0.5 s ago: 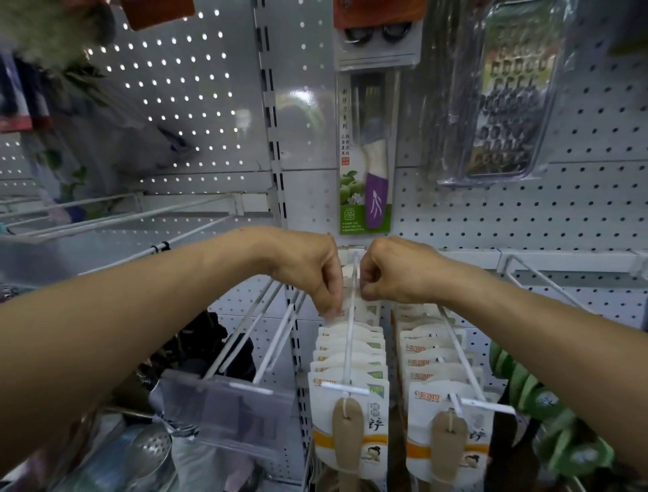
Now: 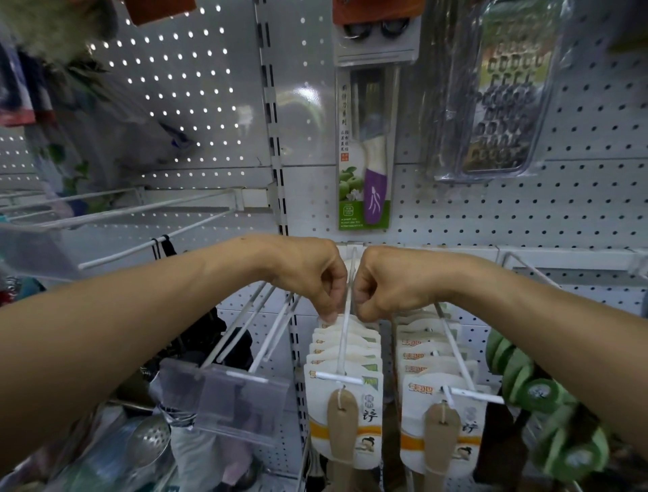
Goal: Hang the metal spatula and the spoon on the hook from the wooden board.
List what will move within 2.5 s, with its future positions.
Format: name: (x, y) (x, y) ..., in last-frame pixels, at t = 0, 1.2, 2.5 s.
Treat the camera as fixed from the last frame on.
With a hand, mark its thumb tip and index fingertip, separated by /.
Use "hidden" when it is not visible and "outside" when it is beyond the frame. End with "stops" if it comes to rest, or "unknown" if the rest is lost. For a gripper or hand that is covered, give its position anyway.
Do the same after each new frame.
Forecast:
bunch of wooden spatulas with white card labels: (344, 387) (344, 397) (343, 439)
left hand: (338, 322)/(336, 309) (334, 326)/(327, 320) (331, 376)/(326, 371)
right hand: (359, 319)/(370, 320) (352, 335)/(359, 336) (354, 347)/(368, 346)

